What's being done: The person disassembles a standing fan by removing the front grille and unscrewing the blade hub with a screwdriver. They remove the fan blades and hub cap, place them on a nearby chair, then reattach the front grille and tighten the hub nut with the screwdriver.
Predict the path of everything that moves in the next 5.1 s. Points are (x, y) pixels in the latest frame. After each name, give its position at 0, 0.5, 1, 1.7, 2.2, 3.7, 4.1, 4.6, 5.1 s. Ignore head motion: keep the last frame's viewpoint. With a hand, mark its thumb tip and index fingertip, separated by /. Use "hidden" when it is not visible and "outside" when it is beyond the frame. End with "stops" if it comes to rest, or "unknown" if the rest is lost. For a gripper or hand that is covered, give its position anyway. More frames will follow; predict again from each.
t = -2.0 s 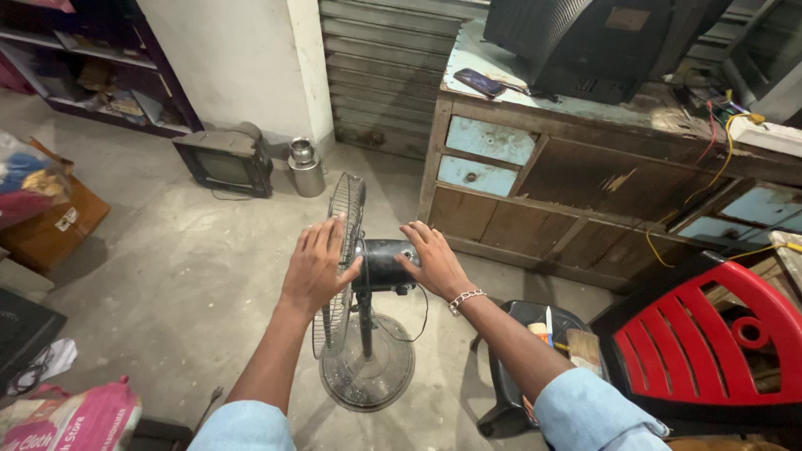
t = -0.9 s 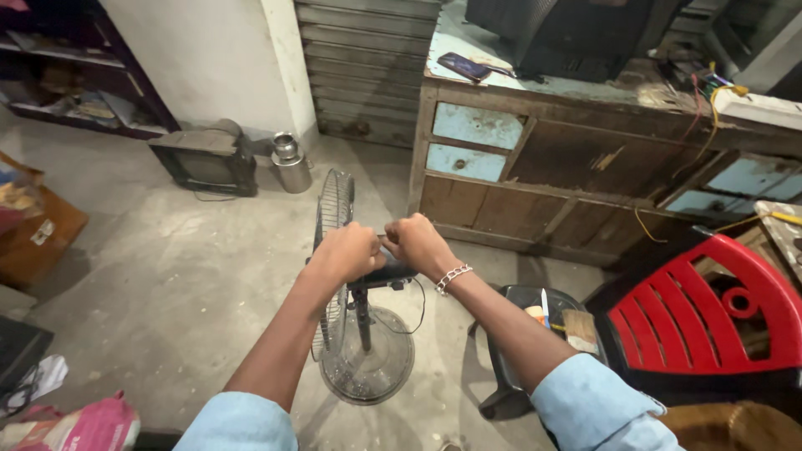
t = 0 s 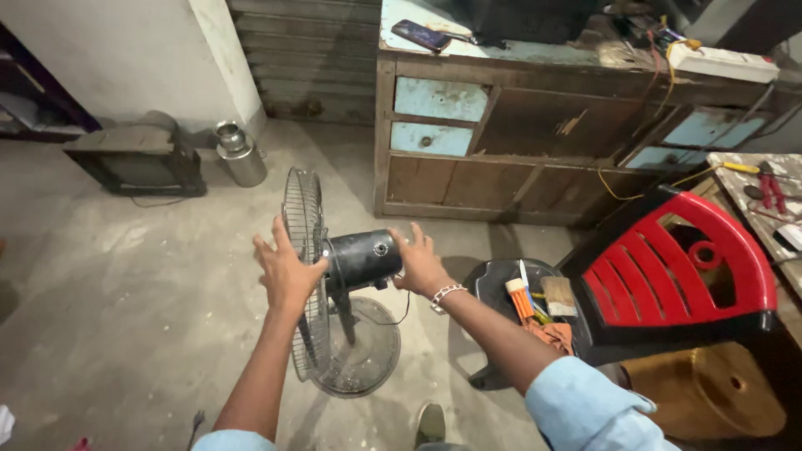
black standing fan with wire guard: (336, 266) (335, 260) (331, 256) (336, 259) (341, 263) (353, 263) stops
black three-blade fan rotor: (289, 269) (289, 269) (289, 269) (297, 268) (303, 279) stops
left hand: (329, 258)/(275, 212) (328, 264)/(293, 229) (327, 250)/(309, 229) (309, 277)/(299, 247) (314, 262)/(300, 239) (292, 294)/(297, 270) (295, 287)/(302, 277) (299, 294)/(298, 292) (294, 277)/(300, 299)
right hand: (396, 288)/(389, 228) (366, 286)/(370, 228) (381, 285)/(378, 227) (386, 292)/(384, 232) (398, 292)/(390, 236) (416, 282)/(402, 237) (399, 289)/(397, 238) (413, 321)/(416, 270) (427, 333)/(434, 283)

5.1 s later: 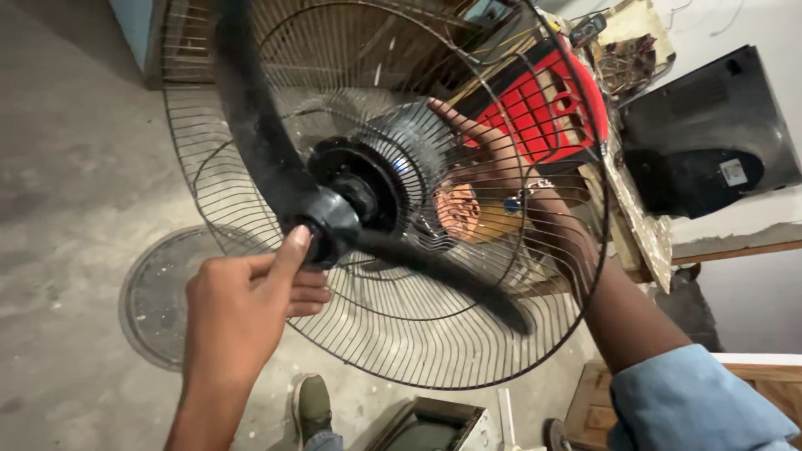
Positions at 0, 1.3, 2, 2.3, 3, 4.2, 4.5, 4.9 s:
black standing fan with wire guard: (382, 173) (322, 186) (421, 172) stops
black three-blade fan rotor: (323, 225) (283, 236) (314, 227) hidden hidden hidden hidden hidden
left hand: (304, 232)/(311, 267) (241, 236)/(252, 263) (360, 82)/(314, 2) (428, 150)/(408, 105) (461, 161)/(449, 153) (413, 208)/(411, 188) (414, 209)/(414, 191) (404, 202)/(410, 193)
right hand: (494, 239)/(491, 174) (411, 148)/(399, 107) (499, 180)/(499, 146) (520, 207)/(513, 187) (494, 206)/(491, 197) (446, 197)/(444, 186) (429, 212)/(429, 198) (440, 195)/(440, 188)

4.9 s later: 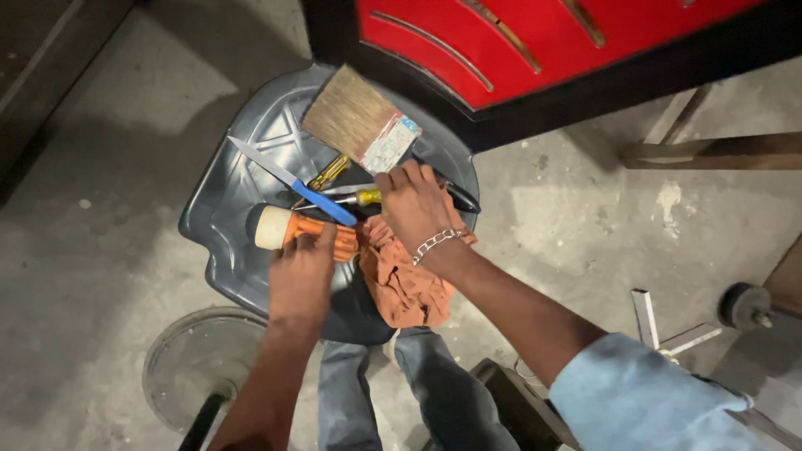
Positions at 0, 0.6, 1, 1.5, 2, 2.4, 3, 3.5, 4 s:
large yellow-handled screwdriver: (368, 197) (445, 185) (476, 152) (383, 203) (365, 204) (350, 203) stops
orange ribbed screwdriver bit case: (323, 237) (325, 236) (325, 227) (326, 225) (292, 260) (312, 263) (315, 236) hidden hidden
round cream cap: (273, 227) (274, 226) (274, 218) (276, 217) (246, 233) (278, 224) (259, 192) (269, 201) (229, 192)
left hand: (320, 260)/(326, 231) (339, 239)/(301, 223) (301, 219)/(267, 244) (293, 200)/(277, 220) (236, 242)/(257, 218) (239, 204)/(295, 198) (325, 183)/(284, 148) (338, 178)/(286, 150) (290, 150)/(232, 152)
right hand: (387, 197)/(383, 181) (460, 166)/(468, 159) (446, 130)/(455, 171) (386, 217)/(391, 203) (371, 218)/(384, 192) (318, 284)/(317, 239) (297, 253)/(288, 192) (285, 232)/(294, 181) (308, 289)/(318, 259)

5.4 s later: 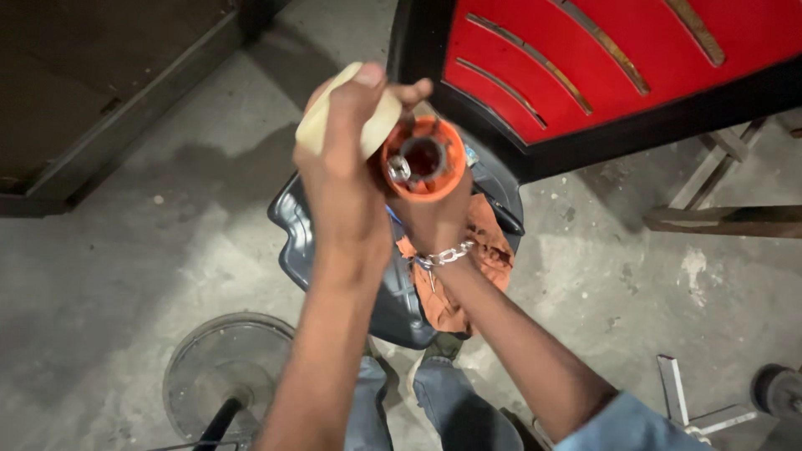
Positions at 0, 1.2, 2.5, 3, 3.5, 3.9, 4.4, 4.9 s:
large yellow-handled screwdriver: (385, 199) (385, 199) (385, 199) (385, 199) (385, 199) (385, 199) (385, 199) (416, 227)
orange ribbed screwdriver bit case: (424, 159) (364, 196) (353, 204) (375, 223) (373, 225) (381, 217) stops
round cream cap: (345, 113) (280, 157) (324, 175) (324, 227) (338, 250) (331, 235) (342, 232) (333, 232)
left hand: (368, 95)/(373, 83) (281, 122)/(291, 125) (307, 150)/(348, 159) (341, 201)/(321, 218) (314, 218)/(346, 244) (308, 211)/(308, 256) (331, 250)/(322, 208) (349, 256)/(334, 237)
right hand: (373, 171)/(407, 131) (447, 193)/(441, 185) (386, 220)/(395, 151) (376, 244)/(388, 194) (372, 246)/(386, 199) (386, 244)/(398, 192) (395, 252)/(396, 195) (424, 216)/(417, 193)

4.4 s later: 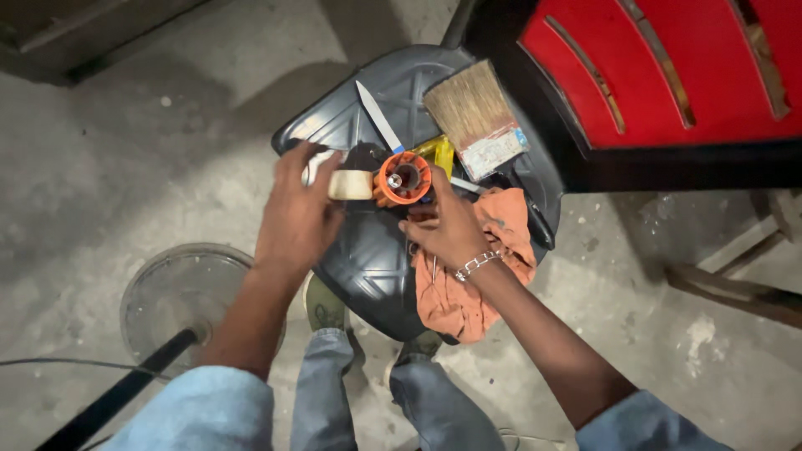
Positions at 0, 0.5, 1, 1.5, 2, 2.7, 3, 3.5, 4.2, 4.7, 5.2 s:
black standing fan with wire guard: (90, 420) (90, 420) (90, 420) (90, 420) (90, 420) (90, 420) (90, 420) (90, 420) (90, 420) (90, 420) outside
large yellow-handled screwdriver: (442, 163) (439, 190) (461, 183) (564, 0) (516, 179) hidden hidden hidden hidden hidden hidden
left hand: (332, 203)/(335, 152) (350, 217)/(340, 191) (362, 227)/(345, 185) outside outside unknown
right hand: (402, 227)/(421, 164) (445, 197)/(444, 169) (452, 192)/(458, 181) (536, 7)/outside (700, 431)/(549, 446) unknown

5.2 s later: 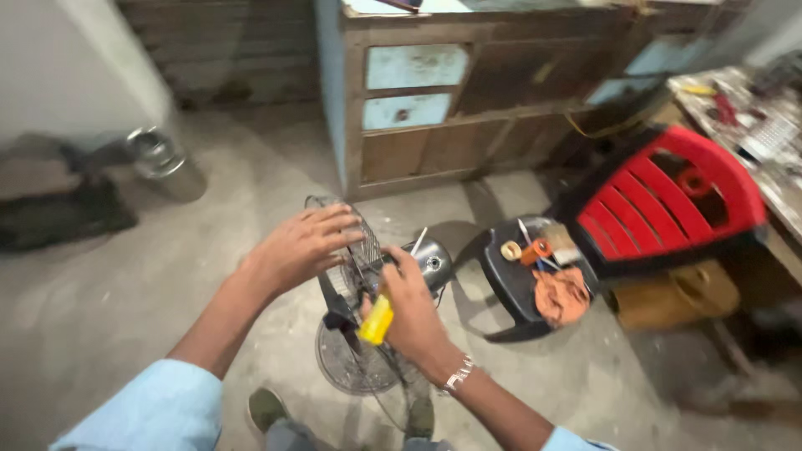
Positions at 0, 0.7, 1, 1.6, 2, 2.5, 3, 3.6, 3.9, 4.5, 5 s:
black standing fan with wire guard: (373, 286) (379, 291) (388, 289) (388, 298) (391, 292) (385, 295) (406, 303) (409, 296) (412, 298) (388, 296) (447, 310)
black three-blade fan rotor: (338, 313) (338, 313) (338, 313) (338, 313) (338, 313) (338, 313) (349, 289) (356, 293) (357, 295) (353, 290) (382, 294)
large yellow-handled screwdriver: (386, 301) (390, 321) (393, 326) (372, 319) (368, 307) (356, 305) (378, 310) (382, 330) (396, 328) (325, 339) (358, 332)
left hand: (342, 262)/(359, 236) (340, 240)/(357, 226) (351, 231)/(382, 224) (391, 213)/(416, 228) (398, 206)/(420, 220) (410, 218)/(435, 217) (342, 304)/(369, 287) (344, 312)/(369, 283) (345, 312)/(371, 290) (347, 300)/(369, 268) (362, 296)/(374, 334)
right hand: (364, 300)/(380, 283) (368, 305)/(390, 312) (374, 303)/(395, 310) (368, 292)/(392, 301) (365, 276)/(378, 298) (360, 273)/(376, 298) (378, 276)/(386, 307) (379, 291)/(418, 301) (381, 291)/(430, 319) (332, 311)/(338, 327) (356, 329)/(371, 323)

